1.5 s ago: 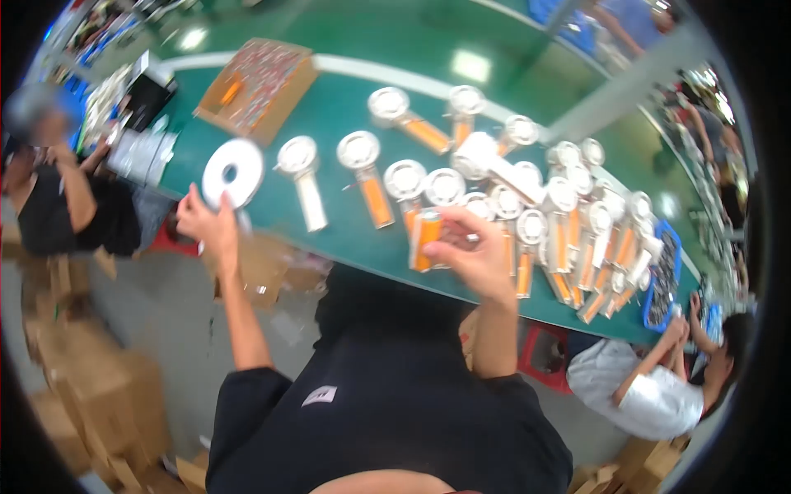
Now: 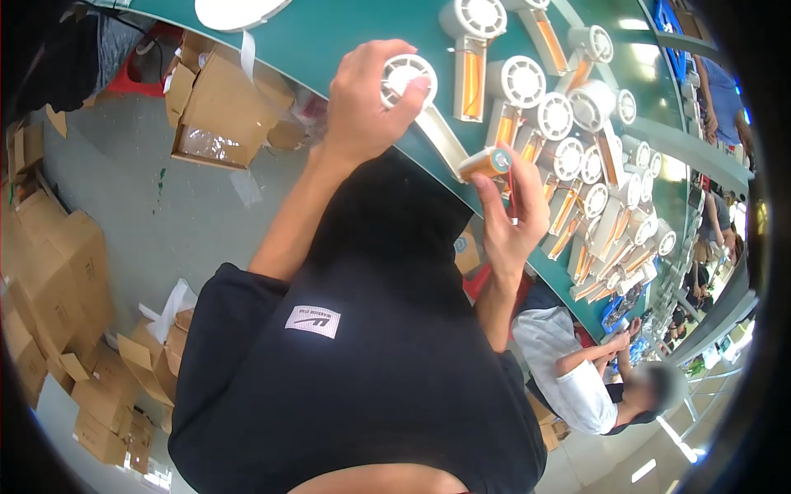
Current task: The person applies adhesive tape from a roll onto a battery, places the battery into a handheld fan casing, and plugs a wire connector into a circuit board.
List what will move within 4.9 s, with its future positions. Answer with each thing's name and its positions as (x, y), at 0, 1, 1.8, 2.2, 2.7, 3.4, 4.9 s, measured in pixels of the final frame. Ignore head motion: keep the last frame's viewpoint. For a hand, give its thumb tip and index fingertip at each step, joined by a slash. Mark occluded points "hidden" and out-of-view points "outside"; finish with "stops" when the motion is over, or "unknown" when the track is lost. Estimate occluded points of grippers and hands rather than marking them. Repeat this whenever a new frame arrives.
orange battery with wire: (484, 164) (441, 139) (449, 151) (448, 151) (447, 143) (445, 146) (450, 167)
white handheld fan casing: (426, 116) (419, 111) (450, 127) (454, 129) (446, 126) (452, 139) (460, 127)
left hand: (415, 79)/(406, 50) (432, 92)/(413, 53) (443, 137)/(454, 107) (438, 134)/(437, 115) (431, 122)/(430, 108) (432, 131)/(435, 119) unknown
right hand: (473, 175)/(498, 144) (433, 177)/(446, 118) (465, 190)/(471, 174) (470, 185)/(471, 171) (470, 202)/(495, 193) (457, 193)/(472, 175) (474, 177)/(487, 165)

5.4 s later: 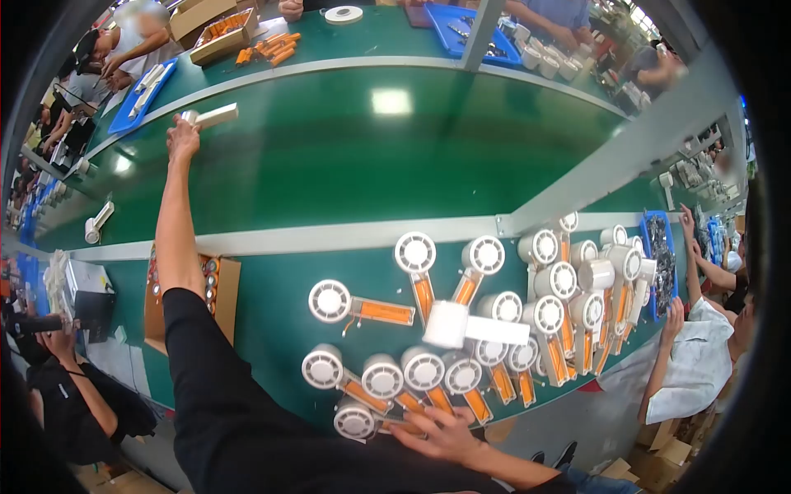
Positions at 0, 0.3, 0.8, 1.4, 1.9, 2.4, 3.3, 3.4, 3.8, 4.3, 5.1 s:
orange battery with wire: (392, 426) (389, 425) (397, 425) (404, 433) (416, 390) (427, 340) stops
white handheld fan casing: (373, 425) (373, 424) (376, 421) (378, 429) (397, 317) (405, 321) stops
white handheld fan casing: (206, 119) (196, 146) (253, 435) (296, 427) (351, 433) (357, 458) (352, 452) stops
orange battery with wire: (166, 306) (166, 306) (166, 306) (166, 306) (166, 306) (166, 306) (166, 306) (166, 306) (163, 293) (163, 302) (370, 472)
left hand: (197, 124)/(176, 115) (175, 159)/(156, 130) (245, 445)/(203, 429) (296, 429)/(253, 424) (338, 432)/(304, 421) (367, 437)/(332, 429) (226, 419)/(219, 408) (170, 365)/(165, 356) (163, 298)/(155, 294) (163, 308)/(156, 305) (359, 482)/(360, 493)
right hand: (412, 435)/(397, 432) (410, 439)/(401, 433) (410, 438)/(398, 435) (400, 445)/(398, 445) (402, 353)/(409, 339) (381, 462)/(380, 456) (380, 449)/(380, 445) (380, 449)/(379, 445) (380, 449)/(382, 445) (380, 449)/(383, 444) (371, 491)/(356, 470)

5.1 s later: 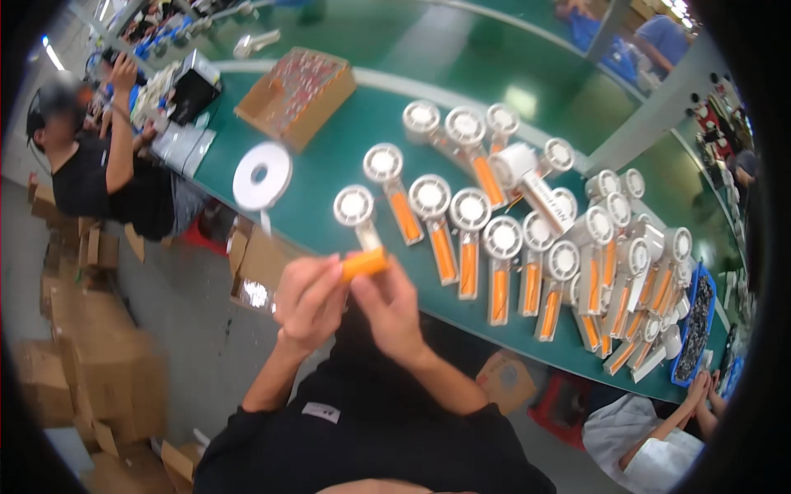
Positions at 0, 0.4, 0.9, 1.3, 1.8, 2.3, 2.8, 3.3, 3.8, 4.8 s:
white adhesive tape roll: (262, 175) (262, 175) (262, 175) (253, 177) (251, 207) (207, 204) (199, 216) (207, 204) (173, 198) (242, 198)
orange battery with wire: (363, 264) (371, 269) (368, 292) (373, 291) (386, 273) (394, 208) (301, 229) (304, 220) (295, 272) (322, 188)
left hand: (342, 277)/(340, 265) (330, 285)/(339, 282) (247, 180)/(226, 169) (243, 173)/(225, 168) (239, 213)/(234, 199) (192, 226)/(197, 196) (187, 246)/(192, 215) (195, 230)/(209, 198) (172, 220)/(190, 192) (231, 222)/(236, 195)
right hand: (350, 282)/(352, 252) (358, 293)/(371, 254) (375, 287)/(368, 268) (383, 282)/(366, 266) (398, 268)/(391, 252) (384, 227)/(373, 173) (295, 273)/(295, 197) (293, 261)/(300, 204) (295, 297)/(298, 267) (312, 226)/(319, 179)

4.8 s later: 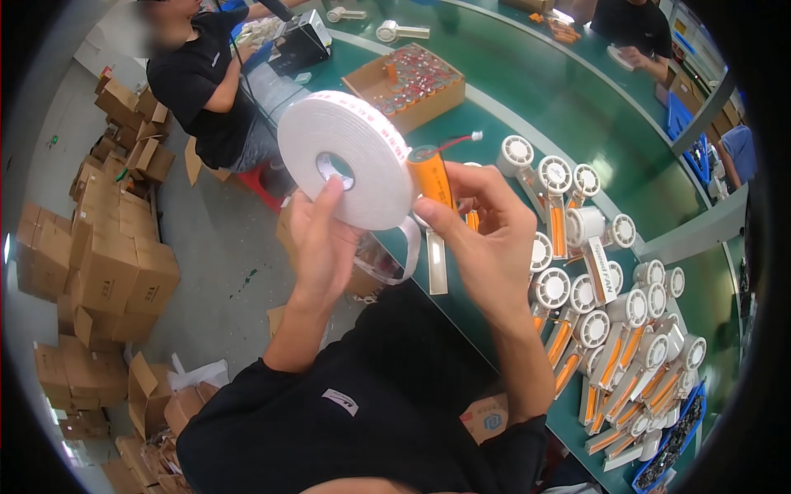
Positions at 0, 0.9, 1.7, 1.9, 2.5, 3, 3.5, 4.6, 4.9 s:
white adhesive tape roll: (344, 161) (355, 151) (397, 131) (402, 140) (400, 163) (410, 180) (407, 200) (392, 171) (408, 172)
orange battery with wire: (431, 182) (447, 175) (485, 158) (491, 160) (519, 163) (483, 220) (558, 158) (528, 179) (529, 156)
left hand: (332, 178)/(339, 156) (353, 181)/(327, 156) (431, 200)/(393, 140) (418, 213)/(415, 146) (439, 232)/(417, 158) (445, 243)/(412, 161) (432, 276)/(413, 190) (374, 232)/(415, 197) (389, 237)/(431, 197)
right hand: (415, 212)/(435, 172) (423, 206)/(448, 163) (458, 181)/(483, 146) (467, 177)/(486, 143) (495, 169)/(521, 149) (469, 210)/(505, 203) (552, 170)/(555, 119) (527, 189)/(525, 137) (514, 171)/(541, 125)

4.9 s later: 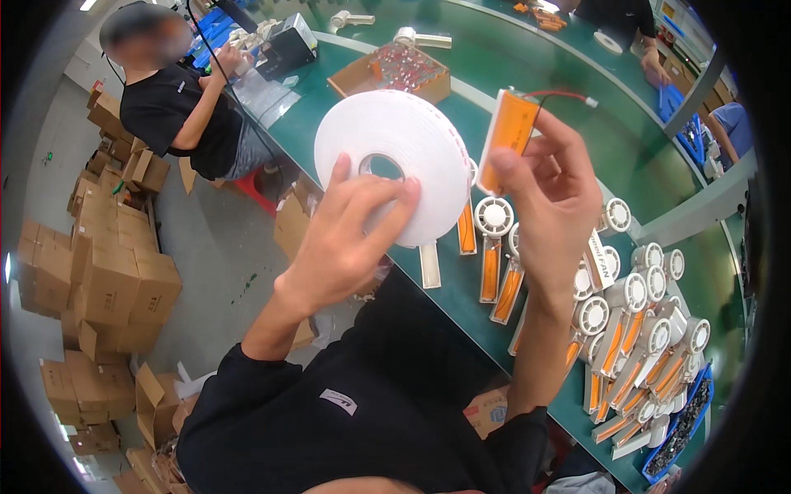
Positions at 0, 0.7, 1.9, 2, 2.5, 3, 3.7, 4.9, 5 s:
white adhesive tape roll: (392, 167) (329, 126) (333, 147) stops
white handheld fan casing: (428, 251) (428, 251) (429, 260) (429, 266) (439, 265) (441, 266) (451, 268) (433, 263) (433, 262)
orange battery with wire: (507, 141) (533, 136) (504, 310) (482, 309) (457, 293) (451, 286) (437, 275) (439, 282) (440, 283)
left hand: (375, 231)/(413, 189) (311, 181)/(353, 139) (427, 216)/(433, 198) (421, 225)/(422, 199) (416, 226)/(415, 200) (416, 225)/(414, 198) (422, 233)/(426, 208) (438, 281)/(450, 239) (438, 280)/(448, 240)
right hand: (491, 156)/(518, 108) (525, 158)/(540, 117) (489, 318)/(535, 298) (467, 317)/(504, 296) (444, 304)/(467, 280) (442, 300)/(457, 274) (434, 295)/(441, 264) (452, 315)/(453, 310) (451, 316)/(453, 311)

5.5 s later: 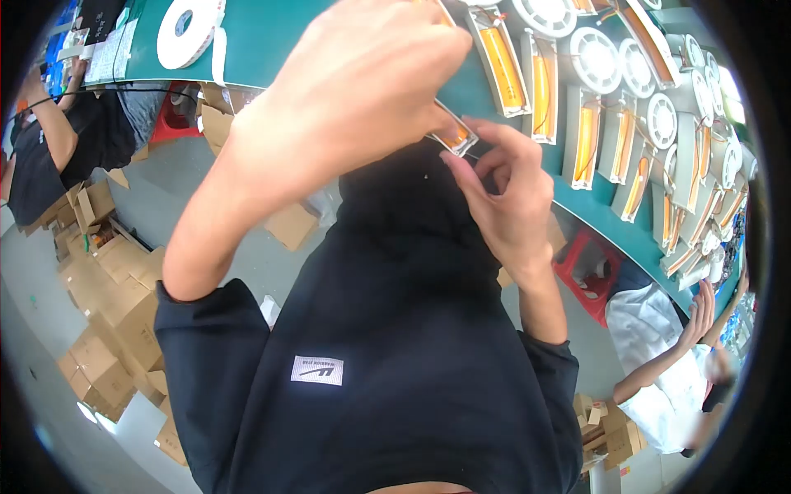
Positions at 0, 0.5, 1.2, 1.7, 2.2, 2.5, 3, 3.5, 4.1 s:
white handheld fan casing: (418, 105) (397, 89) (405, 95) (408, 104) (411, 97) (412, 96) (389, 83) (390, 84) (402, 84)
orange battery with wire: (452, 133) (455, 132) (448, 129) (447, 130) (454, 116) (454, 116) (437, 105) stops
left hand: (439, 106)/(448, 55) (440, 122)/(431, 96) (434, 106)/(417, 82) (433, 117)/(415, 88) (440, 107)/(426, 81) (438, 102)/(423, 80) (431, 86)/(417, 76) (409, 76)/(400, 62) (398, 83)/(389, 72)
right hand: (453, 159)/(486, 127) (447, 156)/(492, 144) (448, 158)/(488, 144) (446, 157)/(488, 141) (458, 145)/(500, 134) (460, 144)/(501, 130) (460, 142)/(500, 134) (458, 141)/(497, 136) (448, 154)/(490, 114)

